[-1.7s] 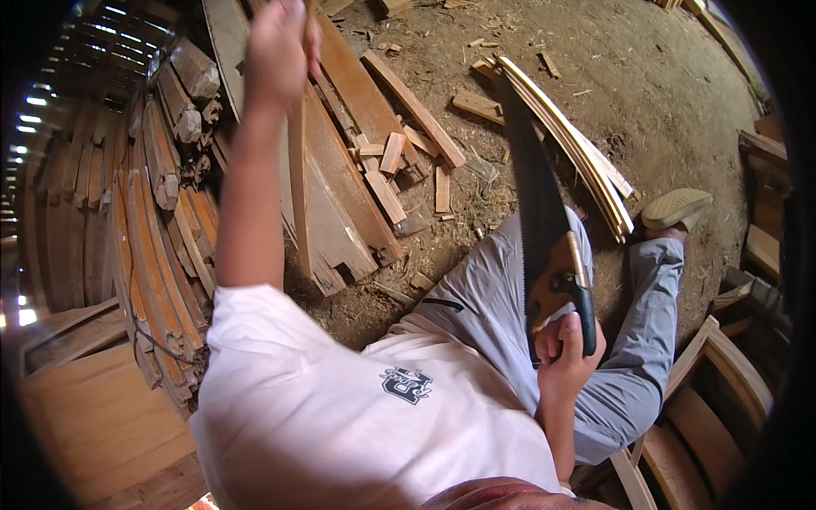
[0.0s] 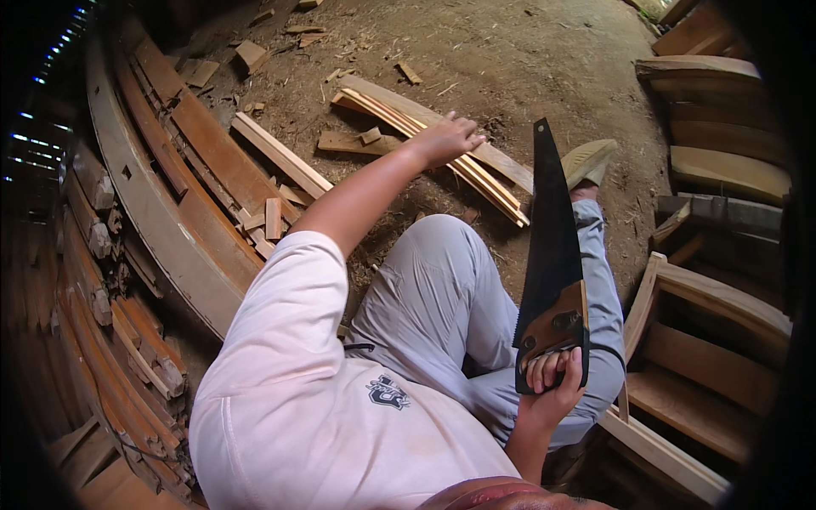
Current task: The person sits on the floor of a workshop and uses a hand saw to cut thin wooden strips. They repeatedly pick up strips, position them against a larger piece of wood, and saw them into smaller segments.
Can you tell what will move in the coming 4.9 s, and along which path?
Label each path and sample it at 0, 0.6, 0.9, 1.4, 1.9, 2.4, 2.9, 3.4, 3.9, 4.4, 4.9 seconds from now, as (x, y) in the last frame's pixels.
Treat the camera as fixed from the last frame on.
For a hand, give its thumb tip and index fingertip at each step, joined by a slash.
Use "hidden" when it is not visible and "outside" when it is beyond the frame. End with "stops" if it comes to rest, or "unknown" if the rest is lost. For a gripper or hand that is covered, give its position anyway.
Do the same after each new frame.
hand saw with dark blade: (553, 261) (507, 244) (424, 244) (381, 254) (299, 293) (291, 305) (295, 316) (293, 319) (292, 318) (288, 325) (263, 299)
pale wooden strip: (433, 143) (201, 235) (198, 309) (196, 313) (202, 307) (203, 307) (207, 304) (205, 302) stops
left hand: (466, 142)/(481, 137) (212, 243)/(209, 216) (204, 310)/(194, 293) (215, 259)/(210, 246) (220, 242)/(219, 242) (222, 255)/(221, 252) (229, 257)/(230, 260) (227, 250)/(230, 253) stops
right hand: (581, 350)/(562, 370) (553, 337)/(537, 359) (498, 320)/(491, 345) (459, 331)/(458, 354) (370, 359)/(387, 364) (358, 369)/(387, 373) (359, 386)/(398, 391) (351, 388)/(383, 395) (349, 388)/(380, 394) (344, 394)/(376, 403) (302, 349)/(321, 354)

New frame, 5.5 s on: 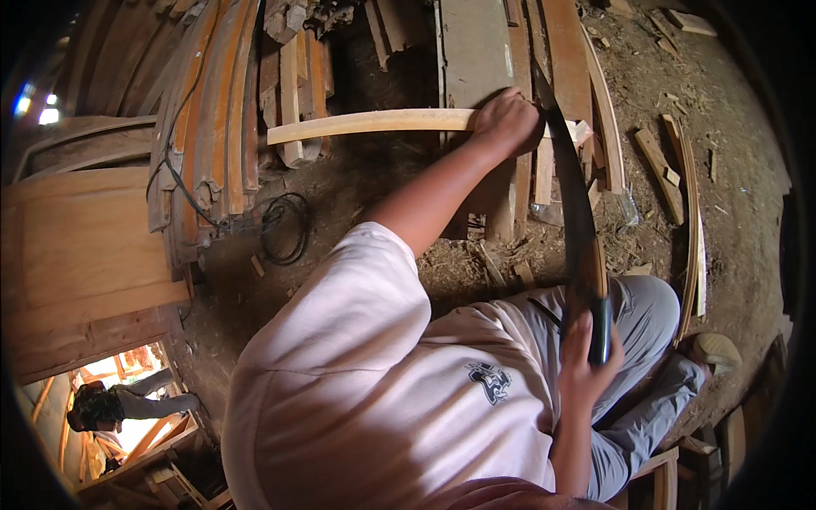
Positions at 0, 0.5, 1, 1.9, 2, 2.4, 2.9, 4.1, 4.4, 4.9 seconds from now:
hand saw with dark blade: (580, 229) (588, 223) (584, 215) (580, 231) (586, 226) (573, 206) (589, 228) (586, 274) (591, 245) (588, 271)
pale wooden strip: (431, 119) (432, 138) (426, 144) (432, 142) (419, 144) (426, 135) (432, 139) (446, 139) stops
right hand: (580, 322)/(583, 322) (600, 311)/(595, 317) (607, 307)/(598, 319) (588, 324)/(593, 323) (587, 313)/(596, 307) (544, 237)/(555, 230) (594, 329)/(600, 324) (577, 374)/(583, 376) (588, 343)/(592, 349) (581, 375)/(585, 376)

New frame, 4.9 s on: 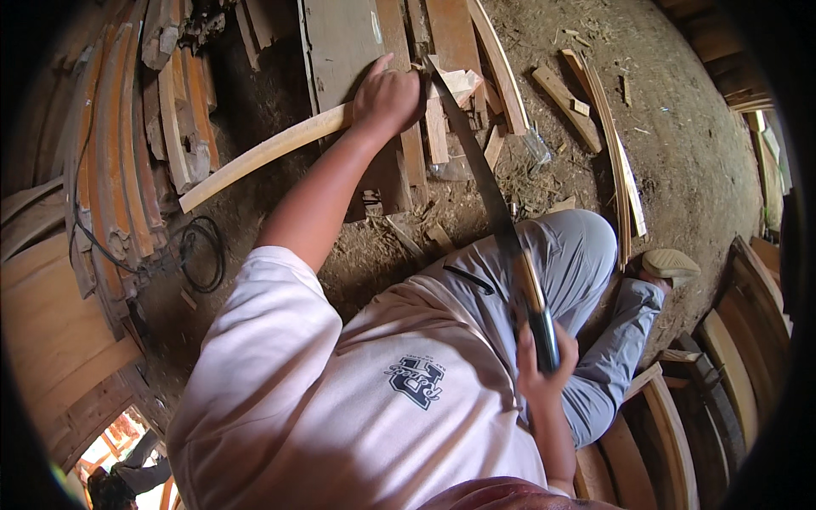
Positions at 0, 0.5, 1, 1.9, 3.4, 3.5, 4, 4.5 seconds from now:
hand saw with dark blade: (501, 219) (462, 122) (473, 146) (487, 204) (484, 186) (499, 226) (470, 131) (478, 157)
right hand: (521, 327)/(527, 327) (481, 198)/(487, 210) (486, 231)/(494, 241) (507, 298)/(516, 298) (504, 277)/(511, 281) (516, 324)/(526, 323) (489, 210)/(493, 220) (500, 243)/(504, 251)

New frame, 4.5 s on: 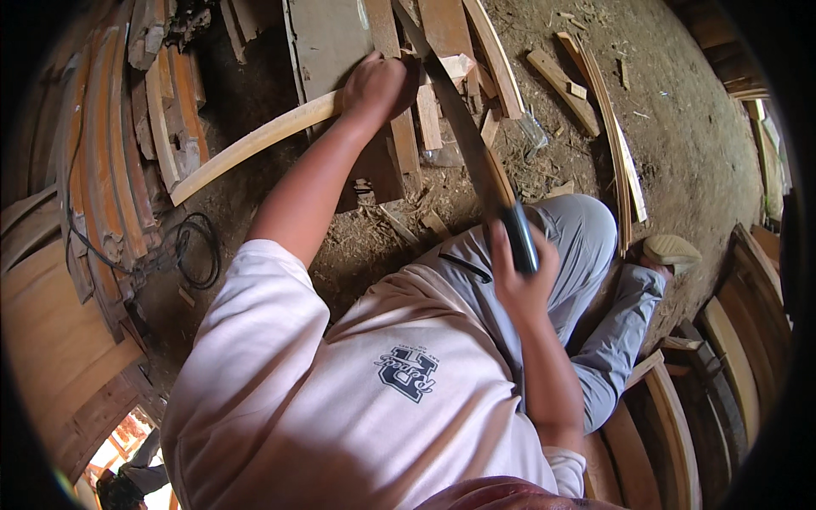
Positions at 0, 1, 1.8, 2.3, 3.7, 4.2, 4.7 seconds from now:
hand saw with dark blade: (472, 143) (469, 128) (479, 167) (464, 106) (507, 232) (477, 149) (467, 142)
right hand: (496, 231)/(501, 240) (486, 213)/(493, 222) (502, 262)/(508, 270) (491, 186)/(494, 196) (531, 344)/(537, 349) (494, 236)/(500, 249) (476, 229)/(489, 254)

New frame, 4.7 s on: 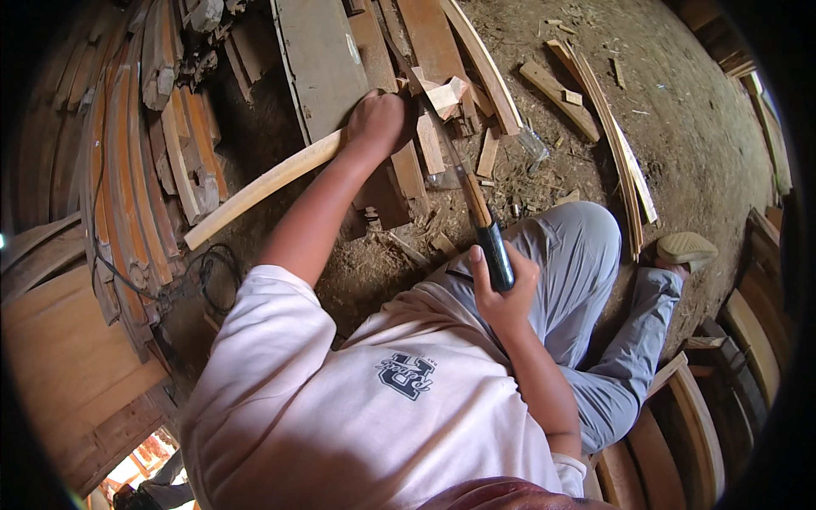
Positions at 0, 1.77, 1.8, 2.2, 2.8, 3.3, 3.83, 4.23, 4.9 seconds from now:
hand saw with dark blade: (456, 163) (517, 222) (516, 220) (507, 232) (515, 225) (503, 239) (502, 231) (459, 133) (457, 130)
left hand: (389, 107)/(391, 112) (397, 99)/(393, 100) (397, 100)/(393, 101) (415, 108)/(409, 109) (409, 110)/(407, 112) (406, 108)/(404, 111) (398, 109)/(396, 110) (399, 113)/(393, 112) (392, 112)/(390, 109)
right hand: (473, 247)/(489, 270) (549, 315)/(555, 317) (547, 319)/(555, 324) (537, 349)/(558, 335) (556, 337)/(569, 326) (531, 348)/(552, 334) (525, 337)/(543, 344) (479, 215)/(485, 230) (488, 207)/(492, 217)

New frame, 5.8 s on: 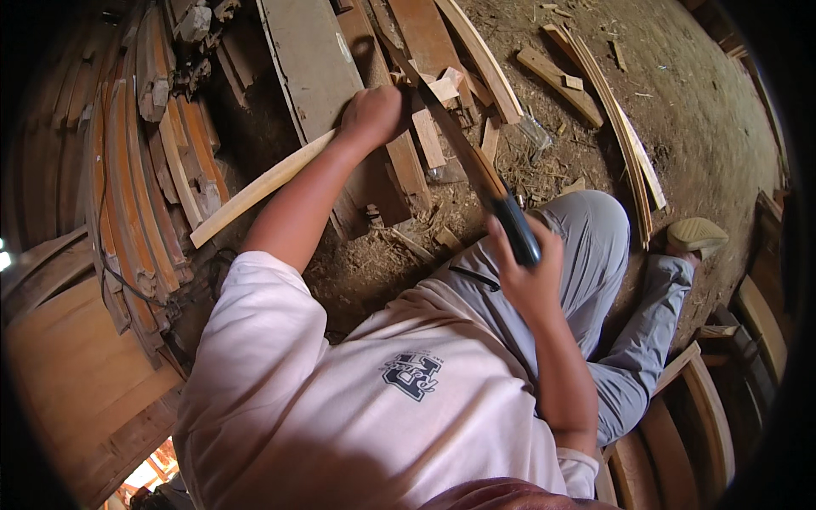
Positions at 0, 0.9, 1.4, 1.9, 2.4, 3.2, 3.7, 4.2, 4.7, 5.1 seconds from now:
hand saw with dark blade: (462, 147) (450, 141) (452, 125) (460, 135) (458, 131) (460, 132) (453, 138) (447, 136) (500, 211) (457, 127)
right hand: (495, 225)/(501, 228) (466, 224)/(473, 233) (490, 194)/(495, 201) (500, 203)/(501, 216) (501, 198)/(504, 216) (497, 199)/(503, 208) (486, 209)/(494, 217) (475, 219)/(487, 231) (529, 306)/(545, 307) (497, 195)/(503, 208)

